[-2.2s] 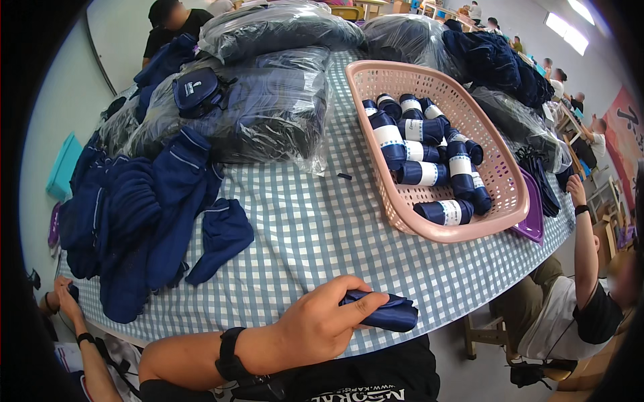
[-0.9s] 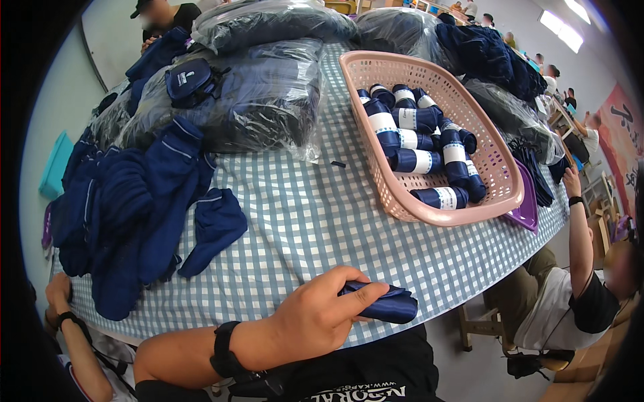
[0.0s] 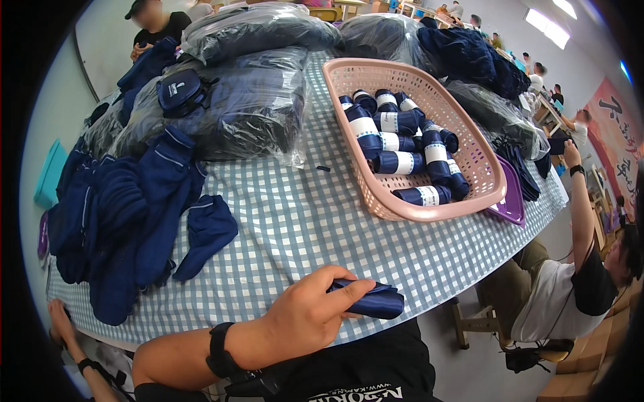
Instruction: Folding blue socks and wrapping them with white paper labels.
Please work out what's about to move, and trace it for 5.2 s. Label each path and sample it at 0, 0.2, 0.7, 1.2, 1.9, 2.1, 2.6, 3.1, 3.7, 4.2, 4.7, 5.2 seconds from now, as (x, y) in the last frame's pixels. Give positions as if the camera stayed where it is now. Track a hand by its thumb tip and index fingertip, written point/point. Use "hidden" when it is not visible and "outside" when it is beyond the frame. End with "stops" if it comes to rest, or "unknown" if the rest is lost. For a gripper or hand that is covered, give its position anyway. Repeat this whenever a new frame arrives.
rolled navy blue socks: (367, 299) (366, 298) (368, 297) (359, 299) (354, 296) (351, 296) (359, 299) (359, 297) (357, 294) (322, 256) (287, 245) (307, 294)
white paper label strip: hidden hidden hidden hidden hidden hidden hidden hidden (585, 138) (527, 332) (355, 257) (332, 263)
left hand: (330, 301)/(369, 285) (331, 301)/(369, 284) (338, 304)/(369, 283) (334, 305)/(363, 287) (327, 303)/(353, 287) (330, 305)/(351, 289) (329, 305)/(357, 288) (330, 302)/(357, 287) (331, 302)/(356, 283) (306, 268)/(320, 247) (278, 256)/(281, 233) (283, 291)/(305, 282)
right hand: (406, 363)/(406, 366) (405, 365)/(405, 368) (405, 374)/(407, 377) outside (526, 223)/(527, 227) (527, 206)/(533, 202) (529, 203)/(531, 202) (547, 192)/(547, 194) (613, 168)/(615, 159) (547, 269)/(544, 253) (341, 209)/(343, 189) (323, 243)/(309, 228)

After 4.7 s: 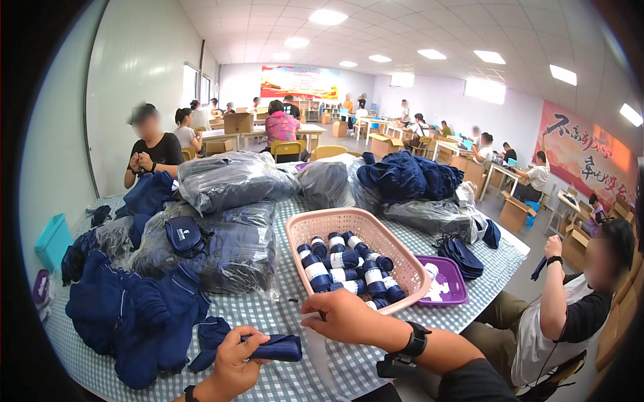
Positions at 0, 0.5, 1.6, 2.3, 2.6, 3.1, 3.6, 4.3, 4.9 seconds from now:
rolled navy blue socks: (273, 348) (289, 377) (283, 362) stops
white paper label strip: (318, 352) (301, 354) (282, 358) (276, 356) (277, 357) (277, 357) (283, 358) (286, 363) (288, 365)
left hand: (267, 356)/(268, 340) (272, 377)/(286, 367) (270, 366)/(277, 355) (267, 370)/(266, 352) (273, 370)/(267, 351) (270, 367)/(266, 351) (270, 368)/(268, 354) stops
right hand: (304, 323)/(305, 311) (294, 343)/(285, 335) (285, 373)/(280, 353) (281, 371)/(278, 350) (283, 369)/(277, 351) (283, 368)/(277, 352) (283, 363)/(280, 347) (284, 368)/(275, 350) (288, 372)/(276, 351)

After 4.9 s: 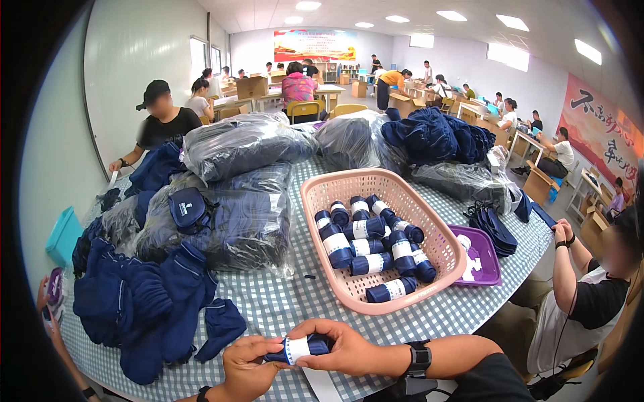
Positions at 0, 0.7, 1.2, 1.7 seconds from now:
left hand: (277, 359)/(279, 346) (279, 361)/(279, 346) (292, 362)/(286, 338) (291, 367)/(286, 345)

